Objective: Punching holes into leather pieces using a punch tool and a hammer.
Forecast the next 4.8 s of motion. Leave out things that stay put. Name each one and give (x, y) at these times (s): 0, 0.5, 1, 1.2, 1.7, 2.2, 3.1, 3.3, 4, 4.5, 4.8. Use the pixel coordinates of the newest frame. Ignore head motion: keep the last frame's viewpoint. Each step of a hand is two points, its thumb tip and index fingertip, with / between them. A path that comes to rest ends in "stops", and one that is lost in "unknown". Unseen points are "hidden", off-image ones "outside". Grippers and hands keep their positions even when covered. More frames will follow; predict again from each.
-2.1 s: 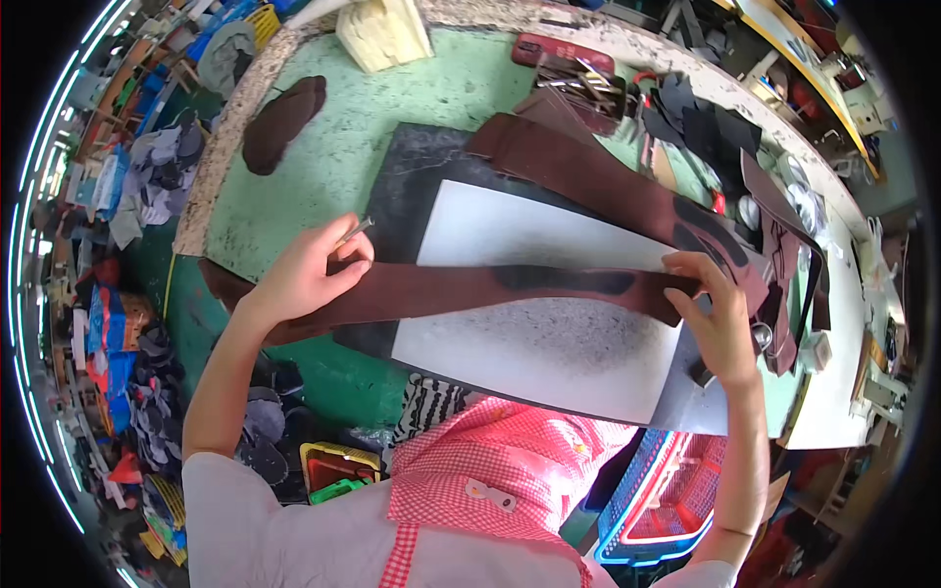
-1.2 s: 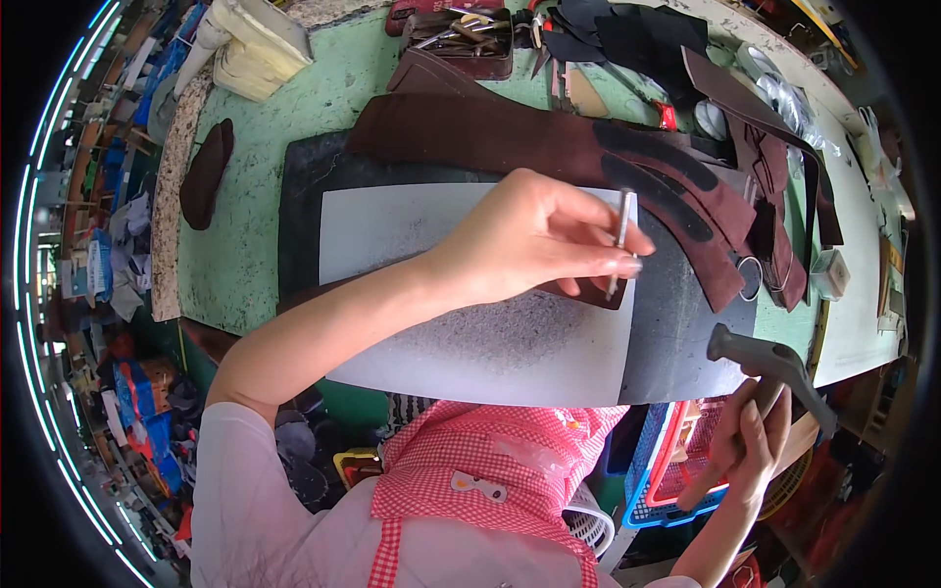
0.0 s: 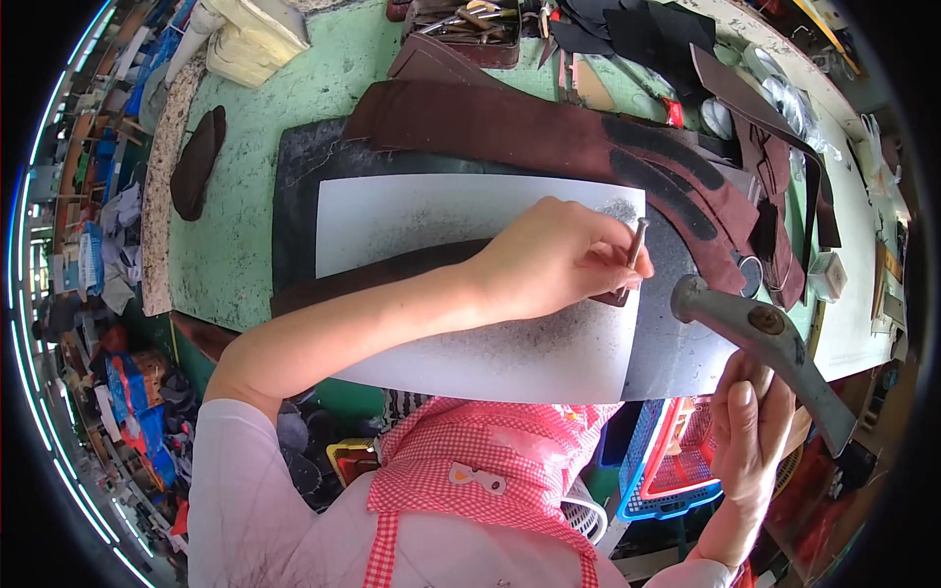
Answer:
hammer with wooden handle: (762, 350) (743, 362) (764, 371) (810, 344) (860, 369) (873, 370) (745, 323) (871, 342) (775, 348) (707, 326) (830, 340)
metal hole punch: (634, 254) (640, 282) (646, 311) (616, 248) (626, 256) (605, 246) (582, 244) (588, 235) (602, 283) (589, 271) (582, 263)
curved brown leather strip with black patch: (438, 260) (438, 260) (438, 260) (438, 260) (438, 260) (438, 260) (393, 264) stops
left hand: (629, 280)/(634, 273) (619, 308)/(631, 294) (610, 307)/(623, 289) (610, 283)/(617, 270) (605, 287)/(612, 274) (595, 274)/(605, 268) (574, 281)/(580, 270) (579, 262)/(590, 259) (579, 295)/(582, 276) (560, 285)/(569, 267) (562, 283)/(570, 272)
right hand: (733, 384)/(727, 348) (726, 396)/(712, 386) (813, 422)/(761, 415) (800, 404)/(754, 380) (835, 405)/(778, 408) (851, 421)/(806, 404) (754, 371)/(720, 360) (826, 389)/(795, 411) (747, 419)/(720, 371) (704, 371)/(700, 349) (794, 418)/(727, 389)

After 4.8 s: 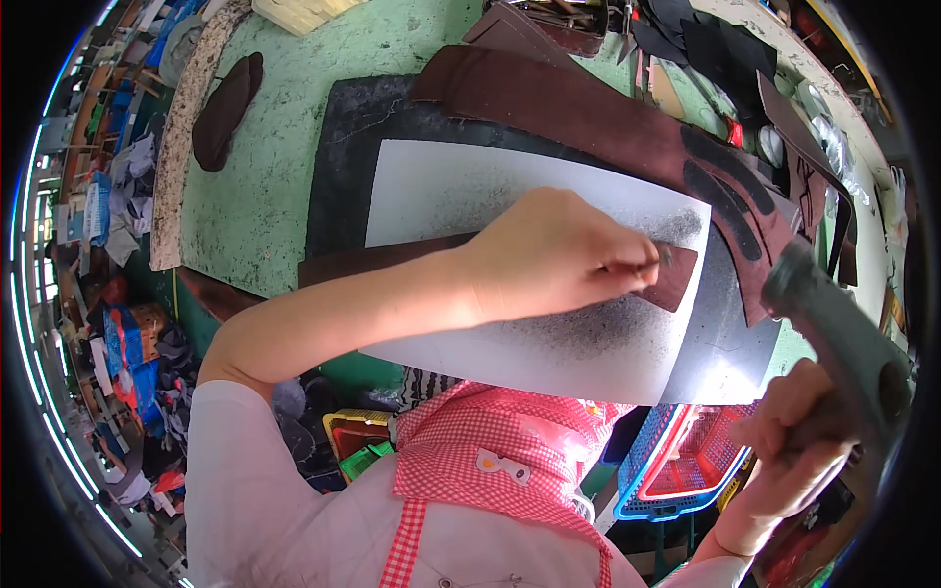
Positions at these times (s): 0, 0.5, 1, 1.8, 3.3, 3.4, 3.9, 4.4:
hammer with wooden handle: (856, 367) (758, 330) (774, 336) (850, 321) (743, 282) (844, 277) (796, 266) (842, 273)
metal hole punch: (647, 265) (630, 245) (613, 227) (615, 234) (561, 215) (577, 219) (556, 209) (552, 221)
left hand: (626, 281)/(634, 271) (614, 285)/(631, 273) (606, 258)/(612, 251) (600, 268)/(609, 252) (556, 254)/(562, 240) (560, 249)/(568, 236) (554, 250)/(562, 233) (545, 264)/(552, 244)
right hand: (823, 429)/(766, 399) (769, 397)/(751, 357) (761, 393)/(755, 341) (819, 403)/(766, 372) (730, 358)/(707, 333) (781, 411)/(753, 361) (764, 374)/(731, 344) (754, 447)/(723, 410)

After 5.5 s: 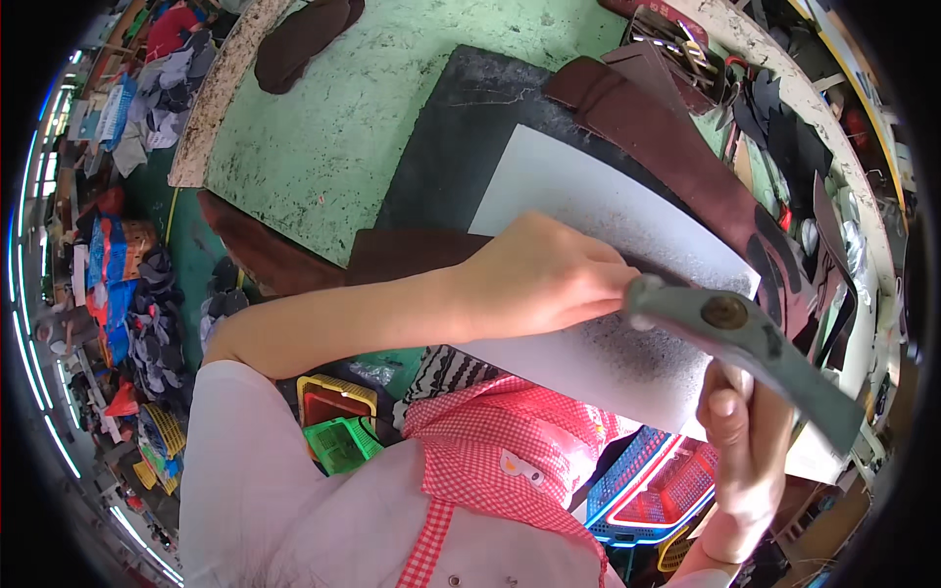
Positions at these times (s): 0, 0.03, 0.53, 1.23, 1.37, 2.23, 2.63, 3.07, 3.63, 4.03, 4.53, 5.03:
hammer with wooden handle: (732, 335) (738, 330) (723, 347) (725, 401) (724, 401) (809, 416) (813, 404) (824, 402) (851, 454) (851, 439) (771, 380) (836, 387)
metal hole punch: hidden hidden (666, 275) (695, 278) (700, 281) (706, 323) (701, 302) (696, 296) (698, 325) (694, 315) (682, 299) (669, 282)
curved brown leather strip with black patch: (426, 250) (426, 250) (508, 231) (535, 232) (532, 229) (539, 238) stops
left hand: (610, 290)/(624, 280) (605, 289)/(620, 279) (665, 306)/(670, 295) (696, 309)/(703, 293) (702, 309)/(712, 293) (689, 337)/(693, 328) (690, 329)/(701, 316) (685, 325)/(694, 312) (681, 339)/(693, 327) (676, 335)/(689, 321) (654, 321)/(663, 312) (660, 314)/(666, 299)
right hand: (768, 412)/(747, 384) (722, 382)/(719, 361) (708, 366)/(724, 355) (710, 427)/(716, 407) (710, 425)/(716, 404) (769, 447)/(762, 427) (781, 446)/(780, 404) (774, 457)/(762, 437) (753, 516)/(743, 517) (756, 527)/(750, 523) (736, 425)/(739, 405) (798, 464)/(768, 437)

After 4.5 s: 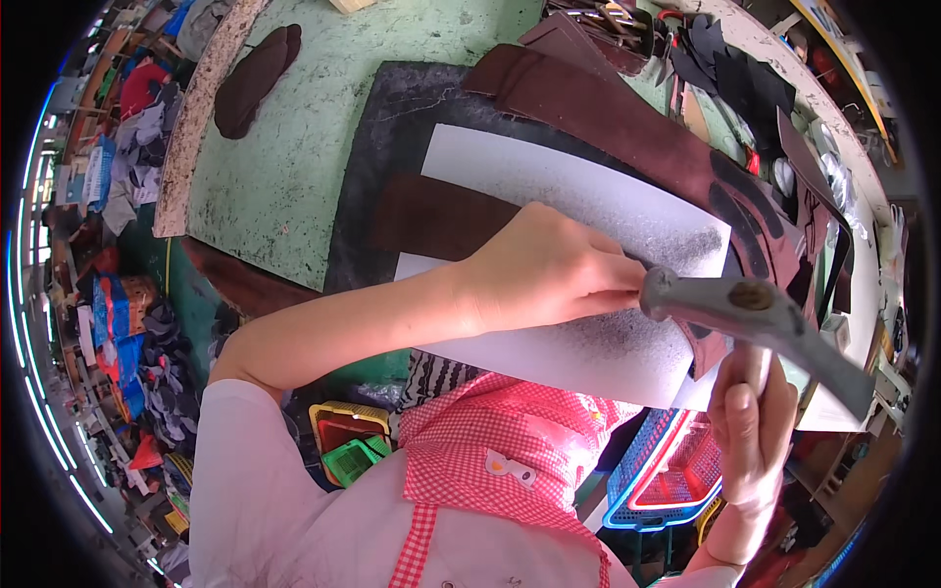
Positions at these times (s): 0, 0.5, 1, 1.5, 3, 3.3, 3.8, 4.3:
hammer with wooden handle: (753, 326) (834, 320) (875, 360) (793, 352) (712, 305) (690, 313) (668, 327) (671, 320)
metal hole punch: (638, 257) (619, 241) (607, 239) (626, 287) (572, 224) (642, 123) (745, 127) (686, 62)
left hand: (615, 286)/(623, 275) (615, 276)/(620, 260) (607, 270)/(614, 261) (598, 285)/(605, 270) (577, 263)/(584, 250) (657, 130)/(658, 137) (747, 140)/(746, 142) (696, 70)/(697, 76)
right hand: (724, 385)/(725, 362) (804, 419)/(766, 393) (776, 466)/(787, 431) (773, 431)/(745, 390) (695, 365)/(695, 319) (680, 345)/(682, 341) (681, 342)/(698, 310) (828, 331)/(849, 325)

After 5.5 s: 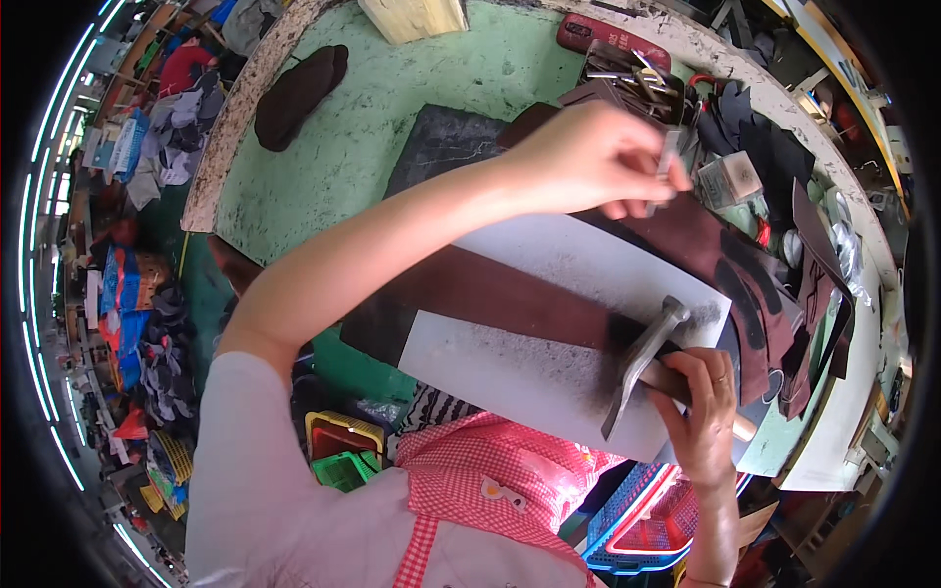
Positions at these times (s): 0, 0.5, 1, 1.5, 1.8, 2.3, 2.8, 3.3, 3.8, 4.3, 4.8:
hammer with wooden handle: (657, 375) (664, 382) (763, 359) (764, 375) (705, 362) (793, 373) (825, 376) (658, 371) (664, 368) (689, 352) (665, 376)
metal hole punch: (662, 171) (576, 289) (583, 312) (577, 304) (560, 289) (563, 290) (544, 284) (538, 287) (532, 289) (525, 286) (451, 222)
curved brown leather strip with black patch: (581, 319) (581, 319) (581, 319) (581, 319) (581, 319) (581, 319) (581, 319) (581, 319) (581, 319) (581, 319) (536, 306)
left hand: (665, 194)/(673, 189) (566, 320)/(579, 311) (572, 338)/(574, 326) (566, 330)/(571, 322) (552, 328)/(557, 318) (546, 324)/(552, 312) (539, 313)/(547, 306) (536, 331)/(544, 318) (522, 326)/(533, 312) (514, 318)/(519, 308) (460, 239)/(473, 238)
right hand: (661, 397)/(674, 364) (652, 407)/(659, 369) (726, 425)/(727, 370) (732, 441)/(716, 428) (687, 420)/(681, 412) (721, 447)/(703, 443) (724, 491)/(729, 487) (653, 426)/(671, 376) (648, 423)/(650, 407) (666, 425)/(663, 421) (651, 404)/(654, 383)

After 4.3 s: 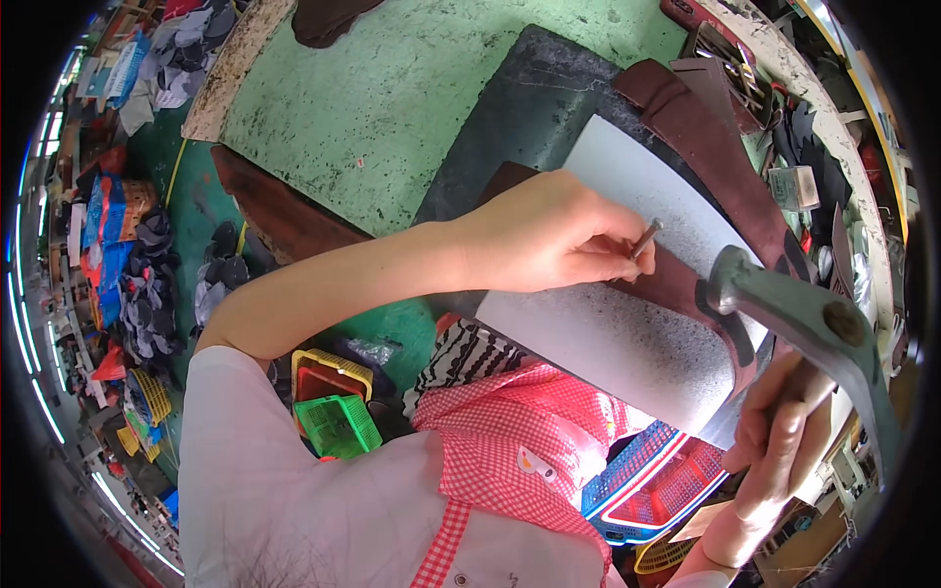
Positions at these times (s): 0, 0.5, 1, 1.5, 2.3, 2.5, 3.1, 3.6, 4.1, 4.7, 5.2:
hammer with wooden handle: (823, 341) (738, 358) (789, 296) (802, 259) (875, 285) (805, 297) (749, 427) (731, 433) (767, 453) (771, 447) (779, 455)
metal hole punch: (643, 243) (581, 153) (313, 68) (756, 165) (758, 168) (595, 121) (746, 286) (742, 346) (726, 382) stops
curved brown leather strip with black patch: (662, 279) (641, 266) (483, 122) (424, 73) stops
curved brown leather strip with black patch: (754, 210) (754, 210) (754, 210) (768, 227) (797, 262) (693, 253) (688, 302) (649, 256) stops
left hand: (627, 275)/(630, 265) (593, 175)/(599, 178) (326, 83)/(339, 76) (731, 194)/(735, 188) (745, 192)/(746, 188) (592, 154)/(598, 151) (745, 310)/(749, 298) (730, 367)/(736, 360) (720, 385)/(727, 370) (705, 384)/(716, 370) (712, 379)/(724, 367)
right hand: (804, 401)/(766, 400) (721, 383)/(722, 362) (772, 317)/(782, 307) (797, 293)/(804, 276) (819, 312)/(835, 295) (759, 341)/(783, 270) (729, 444)/(731, 442) (708, 448)/(711, 447) (743, 489)/(734, 479) (757, 469)/(736, 474) (762, 479)/(754, 478)

